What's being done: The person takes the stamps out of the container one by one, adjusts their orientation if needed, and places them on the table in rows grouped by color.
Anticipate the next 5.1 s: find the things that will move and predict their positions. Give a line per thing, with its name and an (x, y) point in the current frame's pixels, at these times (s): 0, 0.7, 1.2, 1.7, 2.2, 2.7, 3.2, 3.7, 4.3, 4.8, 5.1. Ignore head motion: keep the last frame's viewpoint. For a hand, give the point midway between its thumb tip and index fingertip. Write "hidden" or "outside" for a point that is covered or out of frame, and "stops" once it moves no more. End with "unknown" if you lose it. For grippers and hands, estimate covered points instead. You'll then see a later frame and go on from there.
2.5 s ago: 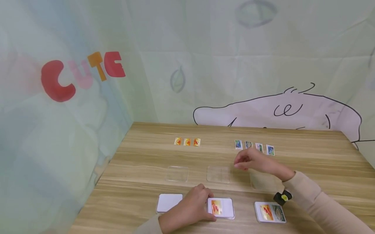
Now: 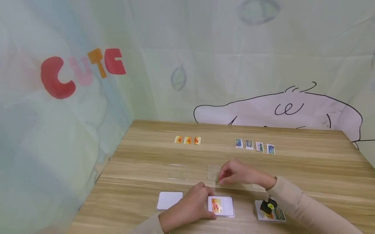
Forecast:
right hand: (212, 181) (210, 187) (209, 191) (209, 195) stops

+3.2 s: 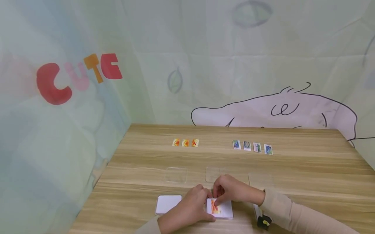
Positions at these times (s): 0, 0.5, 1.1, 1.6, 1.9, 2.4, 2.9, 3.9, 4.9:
orange and yellow stamp: (216, 207) (216, 205) (216, 205) (217, 204) (217, 204) (216, 204) (216, 203) (218, 198) (220, 188)
right hand: (208, 199) (208, 197) (207, 197) (207, 197) (207, 196) (207, 197) (208, 196) (209, 190) (212, 180)

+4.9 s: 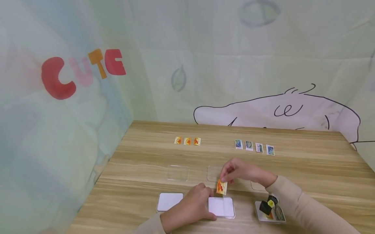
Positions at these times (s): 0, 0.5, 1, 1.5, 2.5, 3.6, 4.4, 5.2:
orange and yellow stamp: (221, 187) (221, 180) (218, 173) (218, 167) (217, 156) (216, 149) (213, 146) (210, 144)
right hand: (214, 179) (213, 172) (210, 165) (210, 159) (210, 150) (210, 144) (206, 142) (203, 139)

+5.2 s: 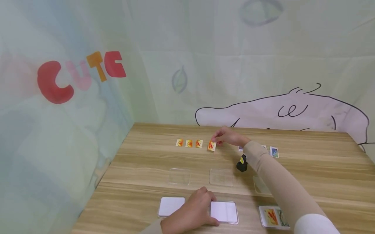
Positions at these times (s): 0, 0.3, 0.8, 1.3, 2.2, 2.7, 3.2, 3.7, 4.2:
left hand: (210, 212) (210, 212) (210, 210) (209, 210) (210, 211) (210, 211) (210, 211) (211, 204) (220, 205)
right hand: (205, 141) (204, 141) (202, 140) (201, 140) (201, 140) (201, 140) (202, 138) (206, 137) (213, 140)

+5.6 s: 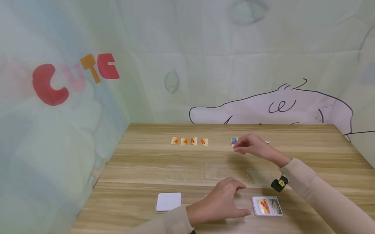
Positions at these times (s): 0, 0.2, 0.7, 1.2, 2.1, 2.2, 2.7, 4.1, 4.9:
left hand: (240, 198) (243, 198) (251, 201) (255, 203) (257, 204) (256, 204) (254, 205) (252, 208) (252, 208)
right hand: (228, 149) (231, 151) (243, 155) (255, 162) (266, 179) (266, 181) (265, 187) (264, 196) (264, 197)

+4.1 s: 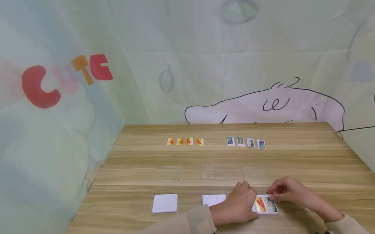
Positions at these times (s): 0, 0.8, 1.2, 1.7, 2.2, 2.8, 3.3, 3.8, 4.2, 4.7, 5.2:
gray-green stamp with white border: (271, 205) (271, 204) (271, 204) (270, 203) (270, 203) (270, 202) (271, 201) (271, 200) (272, 199) (272, 197) (273, 191)
right hand: (260, 194) (260, 196) (260, 195) (260, 195) (260, 195) (260, 192) (262, 191) (262, 190) (263, 189) (262, 186) (264, 181)

